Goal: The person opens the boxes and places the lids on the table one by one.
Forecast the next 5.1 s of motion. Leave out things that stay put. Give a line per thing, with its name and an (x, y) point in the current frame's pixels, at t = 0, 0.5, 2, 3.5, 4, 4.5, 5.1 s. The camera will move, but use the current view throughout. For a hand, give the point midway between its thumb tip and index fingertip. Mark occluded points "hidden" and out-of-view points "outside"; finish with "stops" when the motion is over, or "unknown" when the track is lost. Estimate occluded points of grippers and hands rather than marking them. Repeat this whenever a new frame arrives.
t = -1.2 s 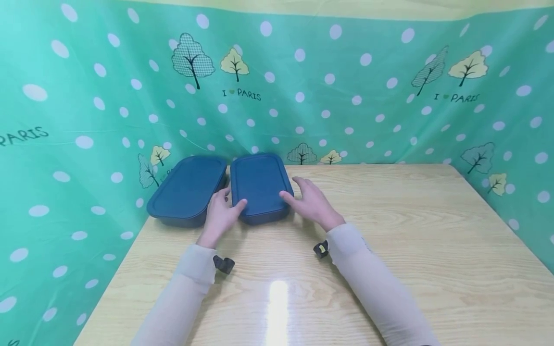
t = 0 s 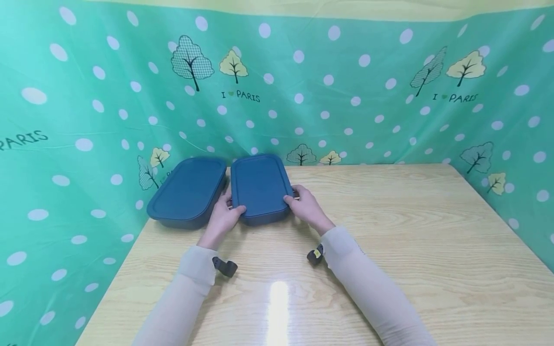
dark blue rectangular box: (265, 219) (269, 219) (279, 219) (288, 219) (292, 219) (297, 218) (302, 218)
dark blue box lid: (261, 184) (264, 184) (274, 184) (285, 184) (289, 184) (293, 184) (298, 183)
left hand: (234, 199) (238, 199) (247, 199) (258, 199) (263, 199) (266, 198) (271, 198)
right hand: (285, 191) (288, 192) (299, 193) (310, 193) (314, 194) (319, 195) (323, 194)

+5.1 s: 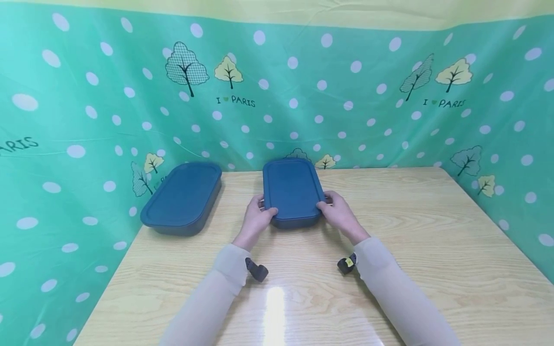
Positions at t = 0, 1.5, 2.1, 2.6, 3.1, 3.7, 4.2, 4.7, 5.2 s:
dark blue rectangular box: (298, 222) (308, 223) (312, 223) (315, 223) (318, 223) (322, 223) (326, 223) stops
dark blue box lid: (293, 187) (304, 188) (307, 188) (310, 188) (313, 188) (317, 188) (320, 188) stops
left hand: (267, 202) (278, 201) (282, 202) (285, 202) (288, 201) (292, 201) (295, 201) stops
right hand: (319, 198) (331, 198) (335, 199) (338, 199) unknown

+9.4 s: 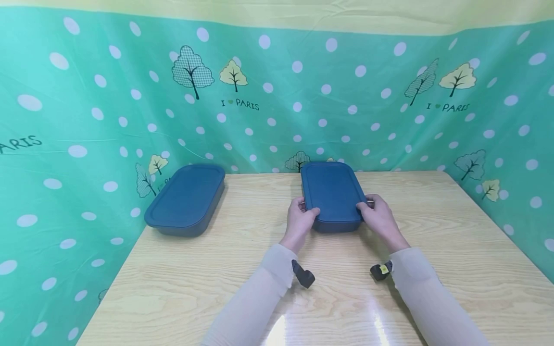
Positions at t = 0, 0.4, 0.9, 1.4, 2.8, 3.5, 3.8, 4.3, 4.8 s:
dark blue rectangular box: (338, 226) (338, 226) (337, 227) (336, 226) (336, 227) (333, 227) (327, 227) (320, 227) (321, 227)
right hand: (363, 199) (363, 200) (362, 199) (362, 200) (361, 201) (353, 198) (340, 206) (327, 219) (327, 224)

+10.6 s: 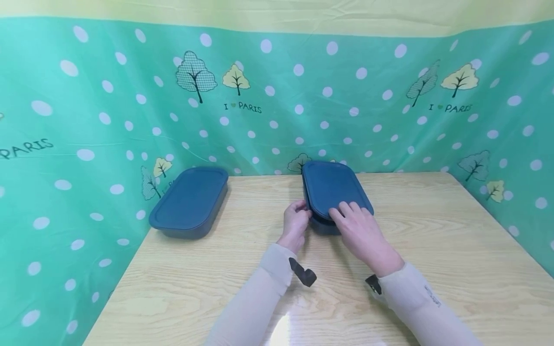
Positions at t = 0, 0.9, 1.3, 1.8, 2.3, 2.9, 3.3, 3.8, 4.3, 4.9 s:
dark blue rectangular box: (324, 225) (324, 221) (325, 218) (323, 216) (323, 214) (323, 208) (325, 205) (326, 203) (329, 201) (330, 200)
dark blue box lid: (337, 190) (338, 189) (340, 187) (340, 187) (340, 186) (340, 183) (341, 182) (342, 180) (344, 177) (348, 172)
right hand: (335, 219) (341, 218) (343, 216) (345, 215) (347, 214) (350, 212) (353, 210) (353, 210) (357, 207) (364, 205)

